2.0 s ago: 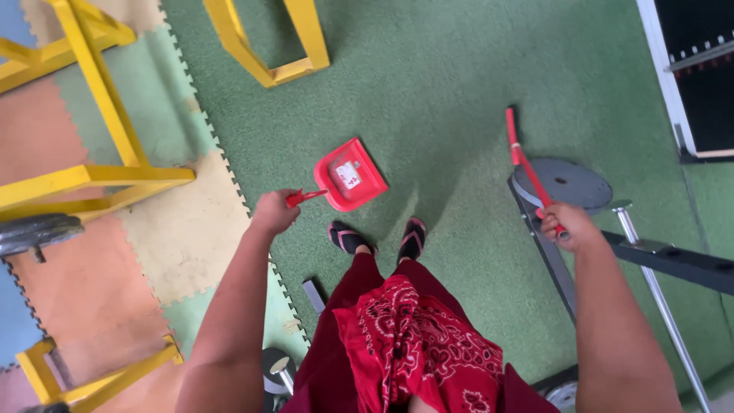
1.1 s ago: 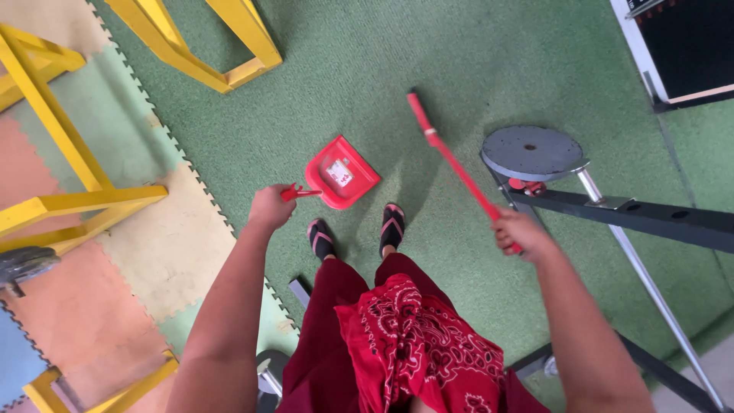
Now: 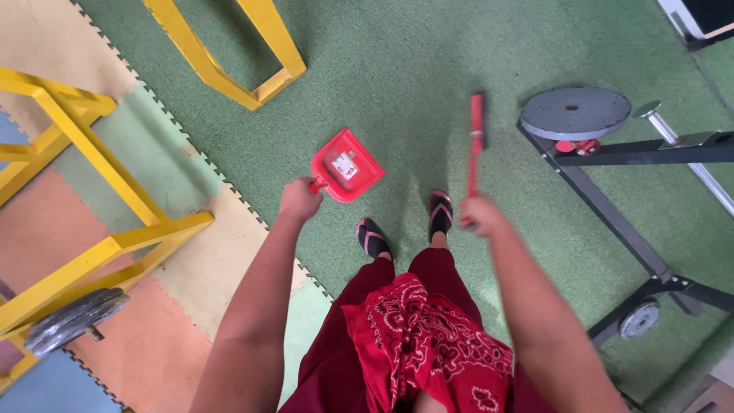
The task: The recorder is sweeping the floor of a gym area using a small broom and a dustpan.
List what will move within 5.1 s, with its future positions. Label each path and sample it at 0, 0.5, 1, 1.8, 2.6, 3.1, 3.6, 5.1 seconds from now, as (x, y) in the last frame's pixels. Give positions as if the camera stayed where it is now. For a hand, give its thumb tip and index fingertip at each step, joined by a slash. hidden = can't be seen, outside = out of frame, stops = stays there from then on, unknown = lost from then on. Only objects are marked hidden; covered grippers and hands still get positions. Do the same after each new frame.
red long-handled dustpan: (345, 168) (334, 154) (339, 75) (350, 45) (347, 41) outside outside outside
small red broom: (475, 161) (403, 153) (536, 18) (433, 12) (396, 48) outside outside outside
left hand: (319, 194)/(314, 181) (291, 186)/(286, 174) (302, 122)/(295, 113) (329, 81)/(316, 74) (319, 76)/(310, 73) outside outside outside
right hand: (461, 208)/(463, 206) (461, 194)/(449, 182) (564, 29)/(570, 28) (512, 31)/(496, 34) (438, 86)/(423, 81) outside (432, 1)/outside outside

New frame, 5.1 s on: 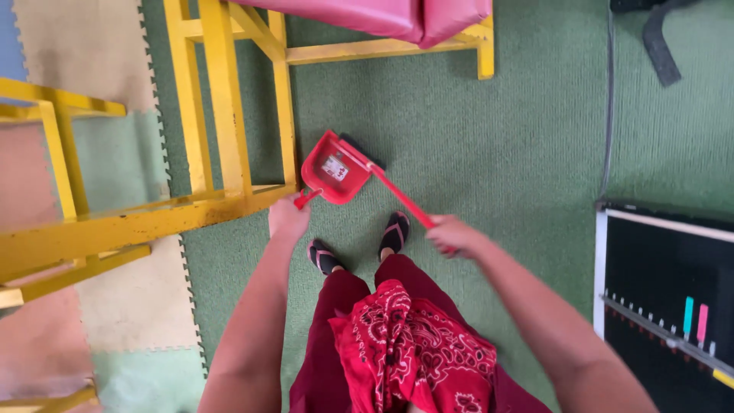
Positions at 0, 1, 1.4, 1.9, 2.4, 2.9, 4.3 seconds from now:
red long-handled dustpan: (335, 171) (318, 190) (314, 197) (317, 204) (307, 225) (370, 219) (625, 68)
small red broom: (396, 192) (368, 133) (347, 202) (406, 144) (362, 247) (435, 264) (678, 140)
left hand: (306, 204)/(299, 194) (312, 219)/(305, 219) (310, 223)/(304, 221) (310, 226)/(304, 226) (299, 248)/(298, 247) (326, 245)/(330, 226) (571, 87)/(569, 68)
right hand: (430, 238)/(421, 214) (418, 168)/(403, 151) (394, 245)/(383, 220) (428, 195)/(422, 185) (397, 309)/(397, 294) (437, 305)/(443, 313) (670, 197)/(673, 203)

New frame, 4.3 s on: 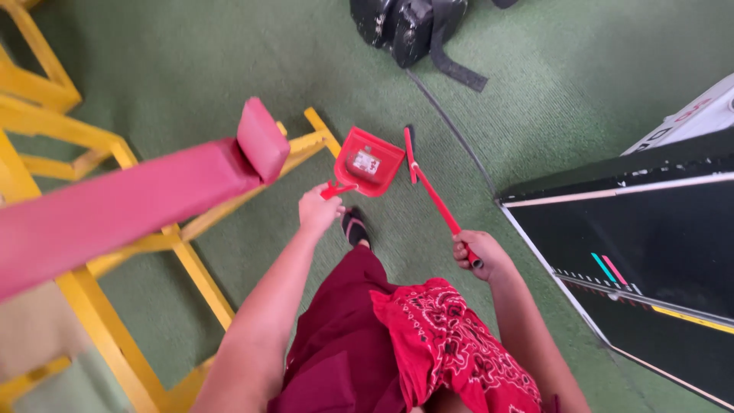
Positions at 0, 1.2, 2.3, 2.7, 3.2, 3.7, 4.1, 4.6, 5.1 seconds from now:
red long-handled dustpan: (367, 164) (352, 27) (322, 21) outside outside outside outside outside outside
small red broom: (432, 193) (418, 29) (336, 49) outside outside outside outside outside outside
left hand: (337, 198)/(332, 183) (330, 47)/(327, 46) (310, 33)/(304, 35) (257, 26)/(254, 24) outside/(220, 1) outside outside outside outside
right hand: (456, 235)/(461, 238) (430, 69)/(430, 70) (357, 87)/(354, 86) (332, 19)/(330, 11) outside outside outside outside outside

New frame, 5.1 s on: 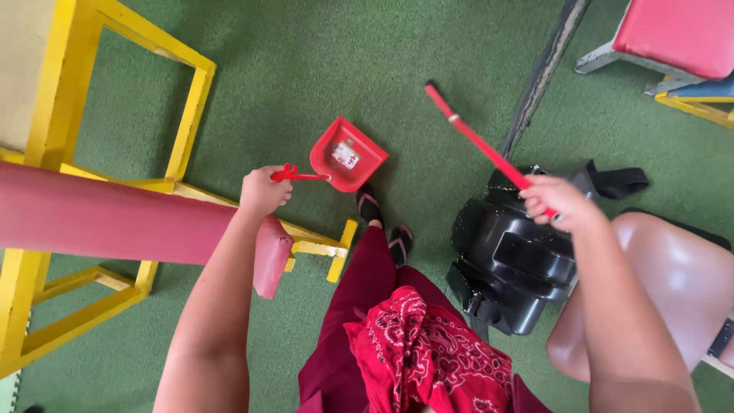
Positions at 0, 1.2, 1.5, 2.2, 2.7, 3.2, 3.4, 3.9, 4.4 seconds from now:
red long-handled dustpan: (346, 157) (300, 96) (301, 86) (289, 77) (281, 80) (264, 106) (260, 109) (248, 123) (234, 142)
small red broom: (482, 146) (428, 50) (412, 40) outside (327, 86) outside (302, 57) (313, 49) (294, 133)
left hand: (286, 181)/(285, 168) (260, 130)/(260, 123) (271, 128)/(268, 121) (260, 122)/(257, 117) (256, 120)/(254, 117) (248, 159)/(242, 156) (254, 156)/(249, 154) (228, 180)/(225, 174) (227, 175)/(225, 170)
right hand: (523, 195)/(519, 184) (475, 92)/(467, 78) (414, 99)/(413, 99) outside (377, 114)/(363, 110) (362, 1)/outside (342, 94)/(339, 94) (376, 43)/(366, 43) (327, 181)/(321, 168)

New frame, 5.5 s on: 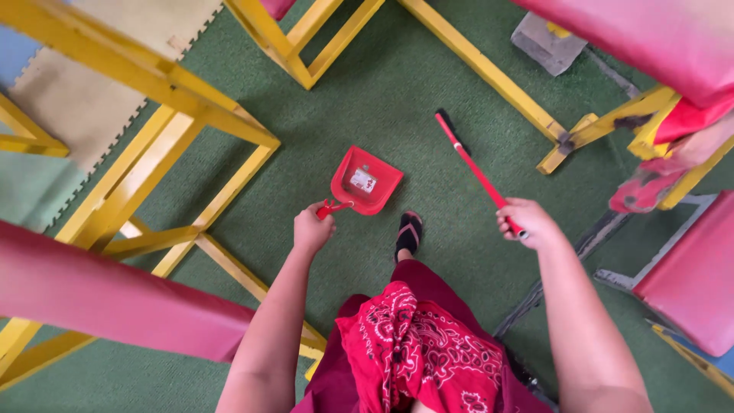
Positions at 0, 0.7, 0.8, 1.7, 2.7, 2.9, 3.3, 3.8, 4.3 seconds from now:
red long-handled dustpan: (364, 182) (371, 152) (370, 153) (352, 154) (312, 116) (309, 96) (306, 75) (301, 70) (298, 75)
small red broom: (476, 172) (419, 174) (441, 160) (444, 162) (423, 99) (445, 52) (341, 95) (391, 7) (366, 49)
left hand: (328, 216)/(325, 204) (348, 174)/(340, 167) (348, 175)/(340, 168) (302, 170)/(303, 160) (250, 137)/(254, 128) (251, 125)/(254, 116) (285, 107)/(280, 101) (280, 107)/(276, 100) (274, 105)/(271, 99)
right hand: (500, 212)/(499, 205) (443, 228)/(438, 205) (484, 209)/(477, 194) (483, 218)/(483, 201) (451, 149)/(450, 133) (443, 106)/(446, 100) (365, 139)/(360, 123) (401, 58)/(398, 53) (422, 77)/(416, 70)

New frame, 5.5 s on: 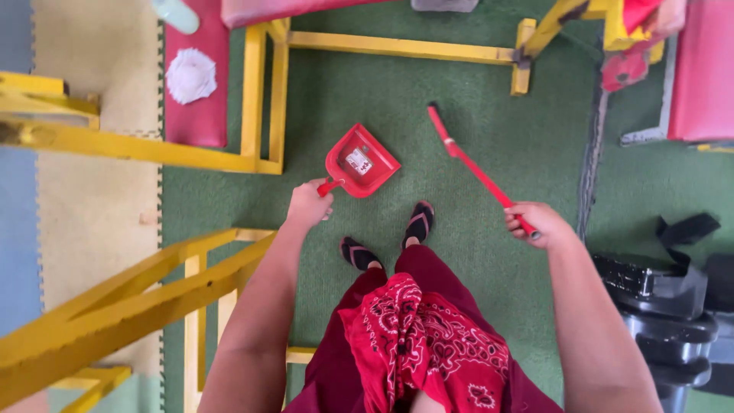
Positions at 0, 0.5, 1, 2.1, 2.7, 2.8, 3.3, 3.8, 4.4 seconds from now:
red long-handled dustpan: (360, 163) (419, 124) (429, 115) (382, 44) (381, 43) (381, 44) (380, 45) (396, 44) (532, 110)
small red broom: (473, 168) (528, 139) (496, 144) (438, 81) (387, 93) (392, 90) (491, 100) (434, 108) (603, 187)
left hand: (328, 196)/(330, 180) (401, 156)/(394, 146) (391, 129)/(387, 119) (358, 49)/(353, 46) (361, 52)/(351, 41) (362, 52)/(356, 42) (361, 51)/(353, 47) (358, 54)/(365, 47) (485, 97)/(488, 88)
right hand: (505, 209)/(511, 211) (505, 191)/(506, 193) (539, 200)/(528, 187) (450, 148)/(452, 136) (357, 143)/(380, 131) (385, 149)/(390, 141) (454, 140)/(458, 137) (428, 171)/(432, 165) (594, 236)/(583, 236)

